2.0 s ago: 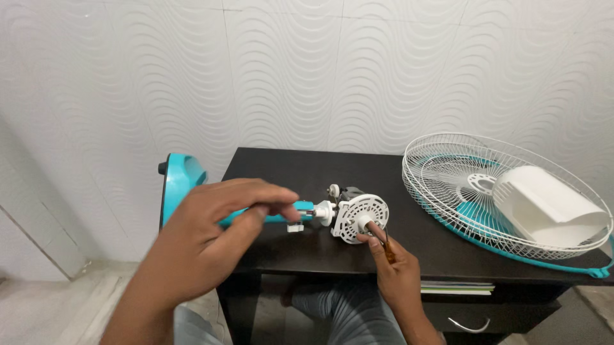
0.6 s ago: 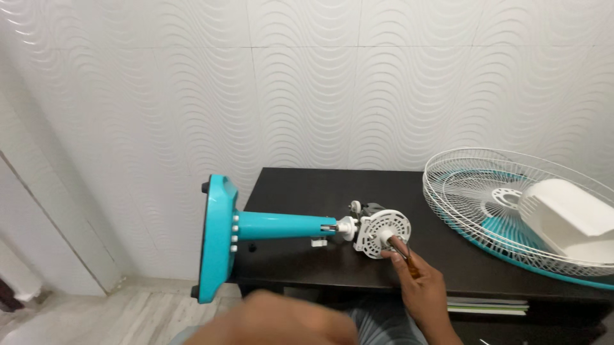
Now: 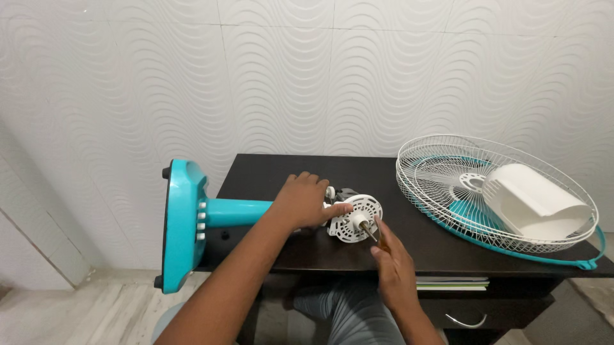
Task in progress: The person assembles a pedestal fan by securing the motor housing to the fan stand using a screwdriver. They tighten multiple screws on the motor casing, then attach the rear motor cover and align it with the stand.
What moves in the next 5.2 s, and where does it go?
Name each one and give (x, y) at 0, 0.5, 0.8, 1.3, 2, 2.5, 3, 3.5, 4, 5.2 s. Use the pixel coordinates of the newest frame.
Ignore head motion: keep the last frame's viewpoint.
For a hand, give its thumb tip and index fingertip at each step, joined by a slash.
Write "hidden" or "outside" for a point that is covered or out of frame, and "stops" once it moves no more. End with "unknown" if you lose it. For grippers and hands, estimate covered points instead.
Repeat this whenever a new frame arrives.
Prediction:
teal fan stand with motor: (245, 212) (242, 212) (243, 212) (237, 220) (234, 230) (236, 229) (236, 230) (237, 231) (240, 231) (241, 229)
left hand: (351, 210)/(323, 191) (348, 212)/(327, 210) (350, 206)/(325, 217) (350, 203)/(324, 213) (353, 210)/(331, 219) (352, 212)/(335, 214) (351, 213)/(335, 216) (352, 213)/(332, 214) stops
right hand: (376, 248)/(377, 217) (380, 245)/(385, 227) (368, 245)/(378, 238) (368, 241)/(371, 226) (364, 239)/(370, 231) (370, 245)/(375, 239) (372, 245)/(377, 237) (370, 246)/(375, 238) (375, 248)/(384, 239) (380, 247)/(391, 241)

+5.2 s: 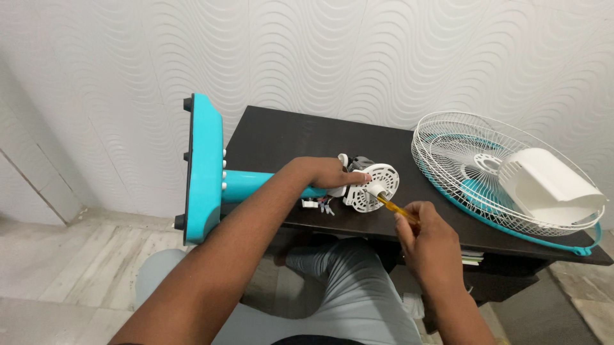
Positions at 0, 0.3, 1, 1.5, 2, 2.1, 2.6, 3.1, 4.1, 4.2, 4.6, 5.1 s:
yellow-handled screwdriver: (396, 210) (390, 206) (395, 210) (393, 217) (390, 207) (394, 209) (390, 207) (396, 206) (386, 210) stops
right hand: (398, 215)/(409, 210) (400, 209)/(407, 220) (398, 220)/(414, 210) (393, 225)/(409, 218) (402, 209)/(404, 212) (393, 217)/(411, 204) (398, 211)/(405, 210) (403, 211)/(413, 209) (390, 225)/(402, 220) (390, 224)/(401, 220) (393, 212)/(393, 225) (381, 221)/(394, 215)

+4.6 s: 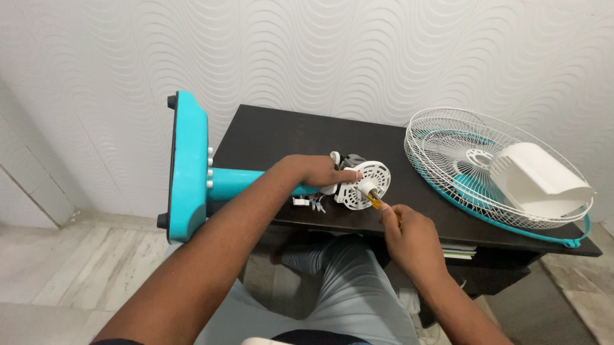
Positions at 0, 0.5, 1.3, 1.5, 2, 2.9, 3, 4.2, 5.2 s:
yellow-handled screwdriver: (377, 204) (376, 208) (388, 216) (387, 211) (382, 203) (380, 203) (381, 204) (386, 203) (376, 204)
right hand: (386, 210)/(386, 222) (374, 218)/(387, 212) (393, 218)/(393, 209) (393, 215)/(394, 211) (386, 204)/(390, 203) (387, 206)/(391, 205) (387, 206)/(391, 205) (381, 205)/(391, 205) (380, 204)/(386, 219)

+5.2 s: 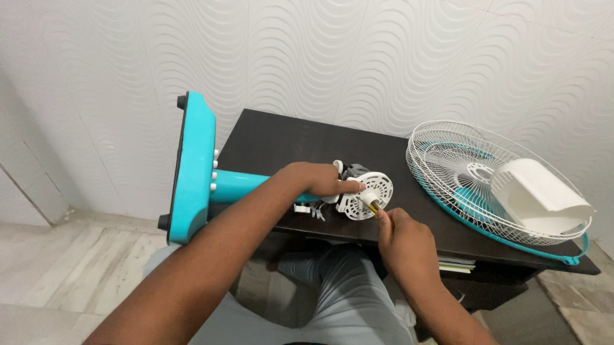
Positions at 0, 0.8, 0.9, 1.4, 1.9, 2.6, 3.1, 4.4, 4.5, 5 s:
teal fan stand with motor: (248, 185) (245, 170) (248, 166) (261, 150) (273, 139) (283, 131) (281, 129) (283, 127) (282, 127) (281, 123)
yellow-handled screwdriver: (376, 212) (425, 230) (423, 231) (425, 236) (406, 201) (407, 205) hidden (419, 201) stops
left hand: (362, 190)/(331, 189) (352, 205)/(337, 185) (351, 206)/(334, 185) (345, 212)/(328, 181) (345, 206)/(352, 162) (352, 169)/(373, 147) (345, 167)/(361, 150) (365, 219)/(369, 146) (368, 219)/(371, 146) (368, 152)/(363, 144)
right hand: (381, 212)/(385, 227) (423, 242)/(420, 249) (422, 244)/(419, 251) (404, 239)/(411, 243) (390, 199)/(383, 206) (371, 215)/(393, 192) (372, 217)/(393, 184) (367, 212)/(400, 188) (367, 212)/(398, 188) (366, 205)/(403, 176)

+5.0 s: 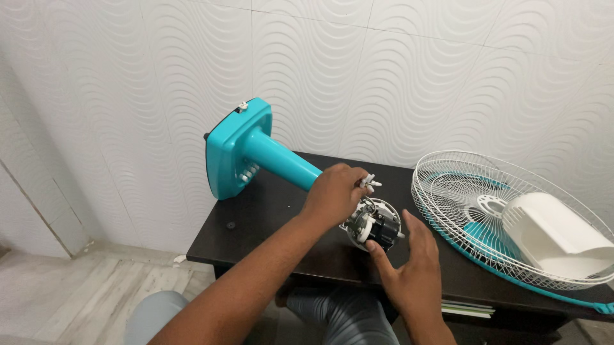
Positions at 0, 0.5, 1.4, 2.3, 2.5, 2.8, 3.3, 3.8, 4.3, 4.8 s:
white vented motor cover: (556, 236) (556, 236) (556, 236) (556, 236) (556, 236) (556, 236) (551, 234) (543, 220) (432, 242) (399, 282)
left hand: (370, 190)/(366, 182) (371, 191)/(368, 188) (374, 204)/(371, 204) (353, 240)/(377, 197) (358, 244)/(377, 197) (365, 253)/(375, 196) (360, 250)/(375, 195) (362, 250)/(374, 197) (361, 249)/(373, 200) (345, 223)/(374, 205)
right hand: (370, 245)/(408, 215) (348, 245)/(371, 206) (363, 239)/(381, 196) (361, 243)/(386, 199) (366, 255)/(398, 194) (552, 203)/(576, 204) (578, 224)/(612, 232) (536, 224)/(584, 220) (419, 285)/(481, 239) (390, 318)/(430, 295)

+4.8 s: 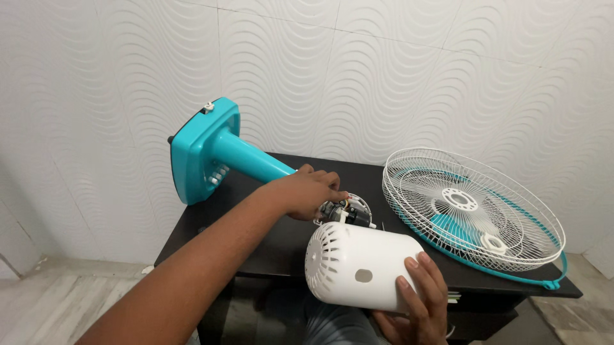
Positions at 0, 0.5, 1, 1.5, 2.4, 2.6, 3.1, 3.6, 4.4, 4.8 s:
teal fan stand with motor: (254, 162) (250, 161) (249, 159) (245, 161) (244, 163) (240, 163) (239, 163) (242, 166) stops
white vented motor cover: (366, 266) (350, 256) (346, 259) (335, 251) (426, 274) (390, 263) (347, 248) (343, 256) (335, 247) (327, 241)
left hand: (317, 218)/(345, 200) (354, 179)/(338, 197) (354, 188)/(333, 197) (356, 191)/(333, 202) (312, 205)/(344, 197) (303, 210)/(345, 198) (309, 211)/(342, 201) (344, 193)/(340, 198) (352, 197)/(337, 204) (340, 195)/(339, 197)
right hand: (363, 306)/(397, 279) (350, 284)/(375, 275) (341, 292)/(365, 283) (333, 292)/(348, 263) (379, 303)/(438, 265) (367, 290)/(422, 242) (355, 265)/(380, 213) (352, 270)/(377, 221) (351, 267)/(374, 202) (343, 258)/(357, 203)

